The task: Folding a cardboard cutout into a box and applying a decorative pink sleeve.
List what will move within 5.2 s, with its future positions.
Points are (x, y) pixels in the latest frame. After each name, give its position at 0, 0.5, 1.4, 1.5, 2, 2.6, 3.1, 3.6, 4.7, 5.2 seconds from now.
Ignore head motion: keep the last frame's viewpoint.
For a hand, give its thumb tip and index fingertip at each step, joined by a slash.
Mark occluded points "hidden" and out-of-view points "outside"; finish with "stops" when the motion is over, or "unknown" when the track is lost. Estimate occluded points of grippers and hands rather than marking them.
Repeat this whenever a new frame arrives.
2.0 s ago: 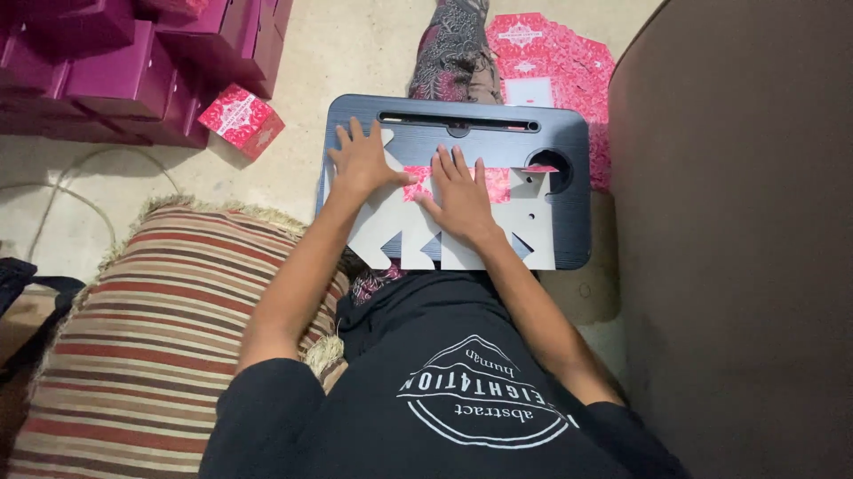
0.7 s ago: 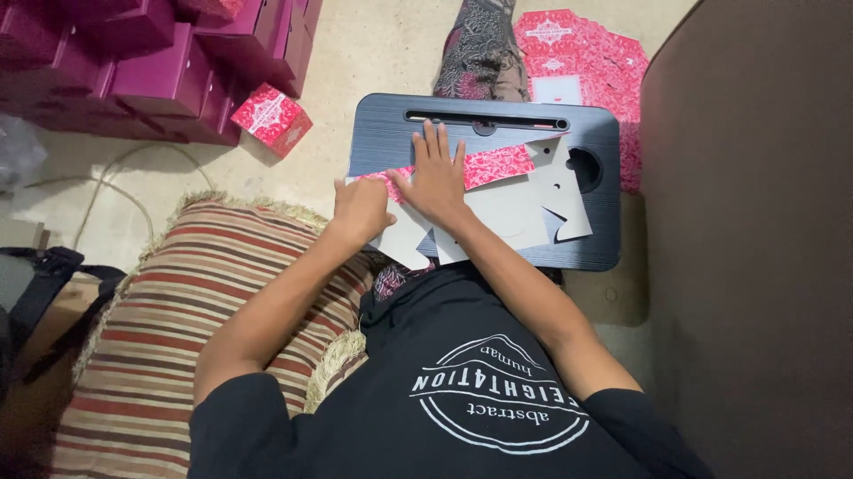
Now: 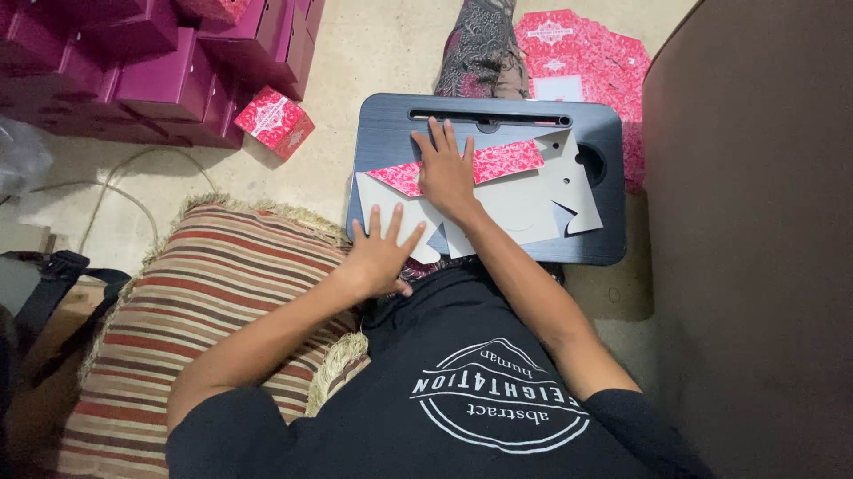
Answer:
left hand: (411, 296)/(421, 227) (427, 233)/(423, 220) (396, 221)/(424, 209) (389, 224)/(421, 212) (442, 275)/(448, 202) (452, 219)/(446, 190) (456, 223)/(455, 209) (446, 216)/(433, 205) (473, 271)/(490, 221) (472, 268)/(488, 221)
right hand: (427, 163)/(412, 136) (430, 179)/(421, 172) (439, 209)/(438, 154) (443, 209)/(432, 159) (466, 267)/(464, 210) (461, 212)/(474, 201) (476, 208)/(482, 175) (497, 270)/(487, 212) (492, 220)/(504, 186) (516, 224)/(544, 181)

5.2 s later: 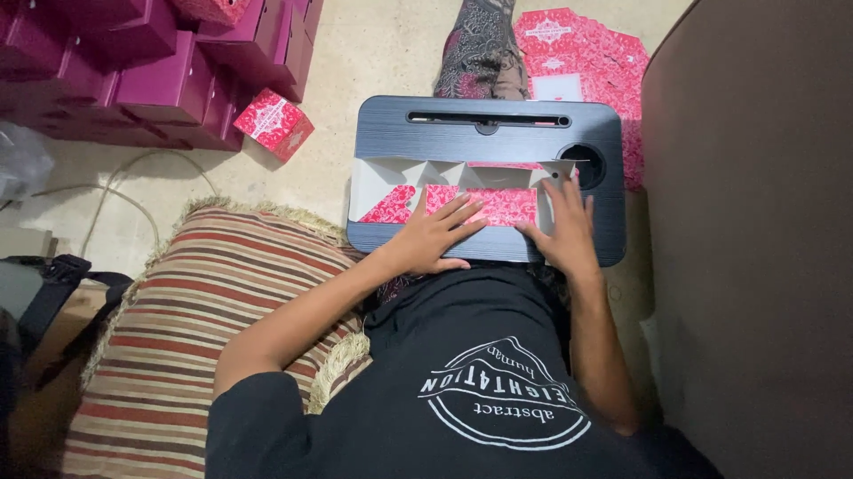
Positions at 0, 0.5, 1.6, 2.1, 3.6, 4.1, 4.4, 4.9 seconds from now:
pink patterned cardboard box cutout: (467, 198) (457, 197) (429, 207) (428, 207) (459, 250) (450, 250) (442, 242) (442, 235)
left hand: (471, 269)/(487, 222) (472, 251)/(463, 222) (518, 242)/(531, 217) (511, 241)/(524, 222) (493, 250)/(494, 244) (487, 264)/(490, 248) (478, 256)/(478, 248) (475, 247)/(461, 248)
right hand: (515, 225)/(542, 182) (542, 270)/(536, 235) (528, 232)/(539, 214) (514, 241)/(534, 216) (519, 217)/(535, 218) (513, 222)/(522, 224) (497, 236)/(517, 237) (502, 220)/(516, 222)

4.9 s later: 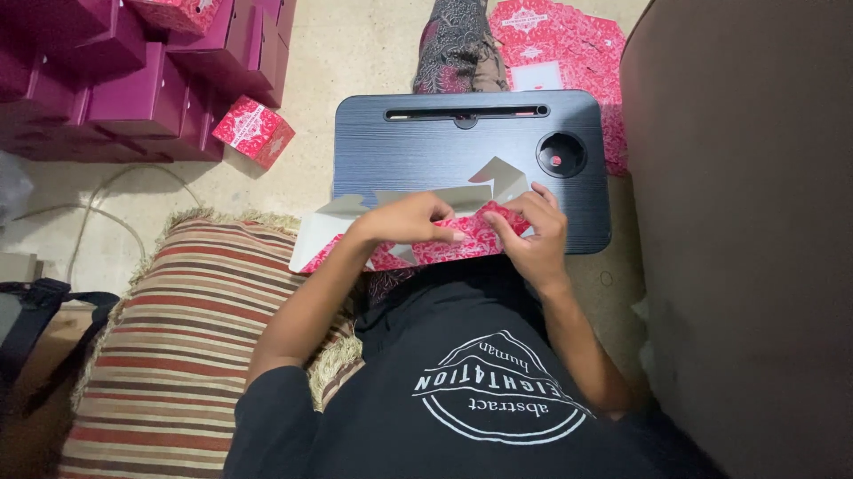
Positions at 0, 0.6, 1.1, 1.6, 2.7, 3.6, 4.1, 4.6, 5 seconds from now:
pink patterned cardboard box cutout: (424, 232) (418, 245) (457, 176) (460, 174) (462, 159) (500, 146) (451, 147) (479, 145) (488, 137)
left hand: (459, 241)/(446, 244) (474, 266)/(469, 244) (475, 206)/(459, 154) (486, 206)/(487, 169) (486, 203)/(476, 157) (467, 193)/(482, 157) (476, 233)/(449, 197) (459, 208)/(468, 207) (437, 181)/(433, 176)
right hand: (482, 212)/(497, 214) (466, 236)/(474, 234) (530, 198)/(531, 223) (527, 193)/(531, 225) (507, 216)/(517, 232) (485, 225)/(495, 193) (515, 205)/(509, 204) (489, 198)/(464, 181) (479, 185)/(460, 168)

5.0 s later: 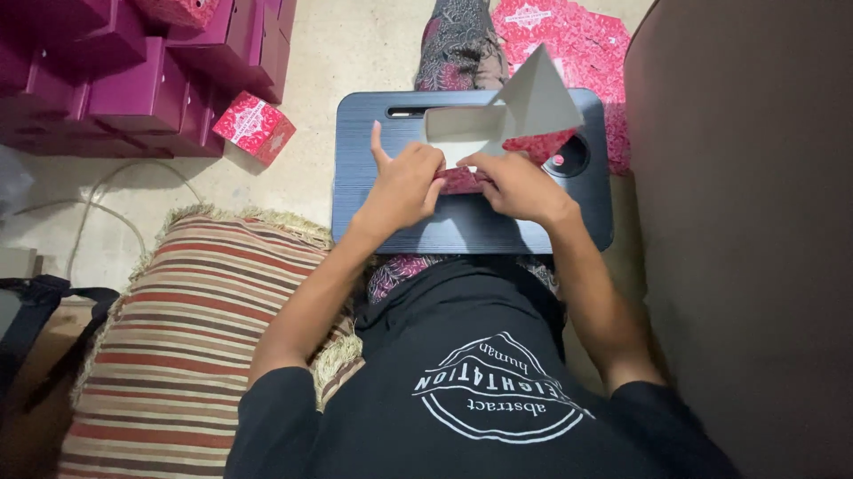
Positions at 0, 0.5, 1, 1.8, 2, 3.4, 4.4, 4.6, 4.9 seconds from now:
pink patterned cardboard box cutout: (493, 136) (506, 141) (510, 143) (484, 174) (496, 180) (491, 159) (482, 196) (484, 202) (482, 209)
left hand: (441, 180)/(437, 174) (453, 177)/(464, 168) (453, 181)/(467, 182) (463, 179)/(471, 178) (473, 193)/(474, 185) (511, 238)/(513, 232) (465, 201)/(465, 137) (464, 209)/(465, 139) (455, 210)/(462, 153)
right hand: (483, 184)/(464, 166) (484, 185)/(469, 154) (497, 194)/(483, 168) (487, 196)/(509, 157) (488, 189)/(507, 164) (501, 190)/(553, 147) (517, 184)/(522, 155) (511, 188)/(522, 157) (506, 197)/(515, 163)

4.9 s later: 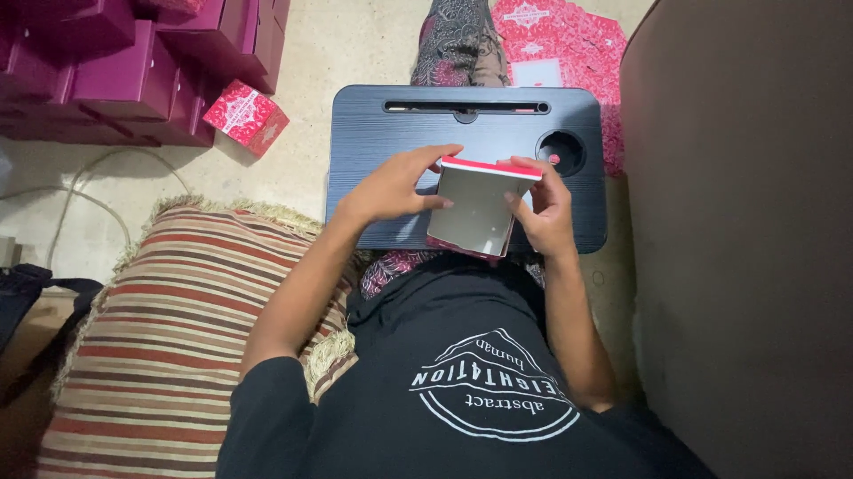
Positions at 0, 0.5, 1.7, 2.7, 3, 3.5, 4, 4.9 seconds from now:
pink patterned cardboard box cutout: (478, 205) (478, 209) (475, 202) (473, 201) (474, 199) (477, 182) (477, 178) (476, 173)
left hand: (452, 205)/(460, 147) (442, 203)/(462, 153) (433, 193)/(459, 150) (420, 180)/(456, 147) (425, 187)/(456, 148) (461, 203)/(476, 178) (452, 187)/(473, 182) (463, 208)/(475, 193)
right hand: (503, 193)/(513, 159) (515, 201)/(512, 165) (502, 203)/(502, 174) (502, 204)/(502, 173) (497, 207)/(500, 175) (485, 226)/(499, 162) (496, 201)/(492, 183) (499, 204)/(489, 185)

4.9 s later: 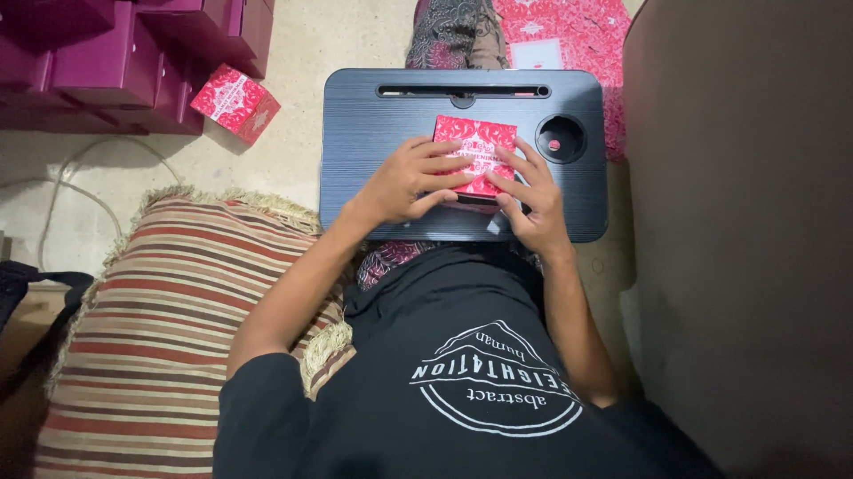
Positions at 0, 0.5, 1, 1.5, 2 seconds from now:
pink patterned cardboard box cutout: (473, 162) (473, 159) (470, 156) (487, 167) (239, 53)
left hand: (460, 199)/(472, 183) (459, 194)/(467, 183) (452, 188)/(460, 136) (475, 234)/(466, 129) (267, 94)/(170, 28)
right hand: (497, 195)/(486, 175) (487, 196)/(481, 176) (505, 183)/(527, 139) (526, 182)/(532, 140) (527, 186)/(515, 148)

